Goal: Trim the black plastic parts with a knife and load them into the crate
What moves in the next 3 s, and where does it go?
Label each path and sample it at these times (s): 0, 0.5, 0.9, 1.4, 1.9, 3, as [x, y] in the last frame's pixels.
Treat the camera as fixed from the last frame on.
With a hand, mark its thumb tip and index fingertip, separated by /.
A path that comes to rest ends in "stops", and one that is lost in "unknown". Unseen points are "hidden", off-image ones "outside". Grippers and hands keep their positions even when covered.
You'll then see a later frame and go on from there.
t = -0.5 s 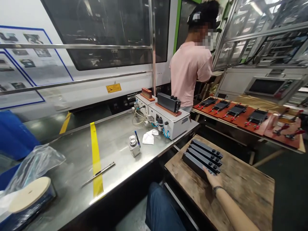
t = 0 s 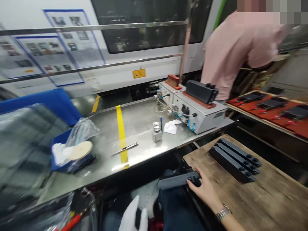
black plastic housing: [178, 181] [157, 204] outside outside outside outside
slim metal knife: [126, 149] [126, 152] [139, 150] [161, 180] [129, 230] outside
right hand: [189, 179]/[193, 168] [127, 160]/[130, 158] [139, 157]/[143, 154] [164, 184]/[166, 181] [143, 223]/[136, 221] outside

